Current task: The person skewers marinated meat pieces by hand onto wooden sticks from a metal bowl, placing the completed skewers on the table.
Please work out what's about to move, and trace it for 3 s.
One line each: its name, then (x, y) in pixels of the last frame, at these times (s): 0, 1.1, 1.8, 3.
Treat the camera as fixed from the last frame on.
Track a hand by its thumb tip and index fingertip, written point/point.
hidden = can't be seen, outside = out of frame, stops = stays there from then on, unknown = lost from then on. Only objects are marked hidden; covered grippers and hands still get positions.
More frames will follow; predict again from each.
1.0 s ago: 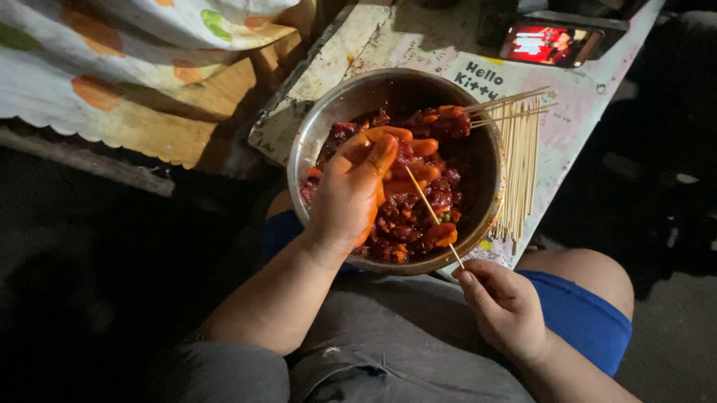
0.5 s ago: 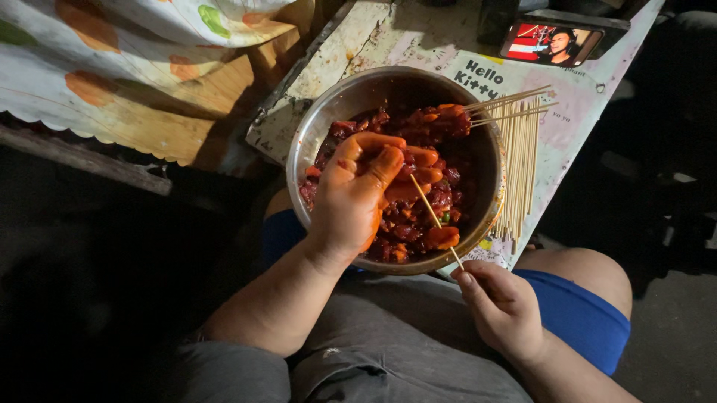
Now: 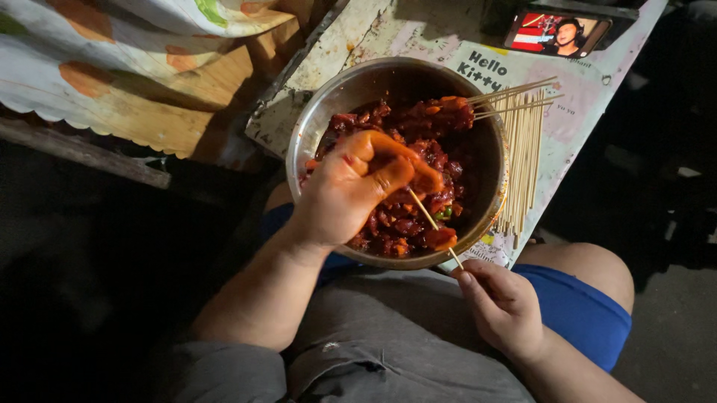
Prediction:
wooden skewer with meat: (435, 226) (439, 206) (457, 196) (426, 218)
marinated meat piece: (401, 182) (447, 221) (458, 198) (429, 219)
left hand: (396, 161)/(410, 156) (435, 202)/(451, 190) (406, 208)/(405, 197) (376, 128)/(382, 124)
right hand: (465, 280)/(458, 273) (467, 276)/(456, 272) (483, 265)/(470, 259) (460, 275)/(452, 271)

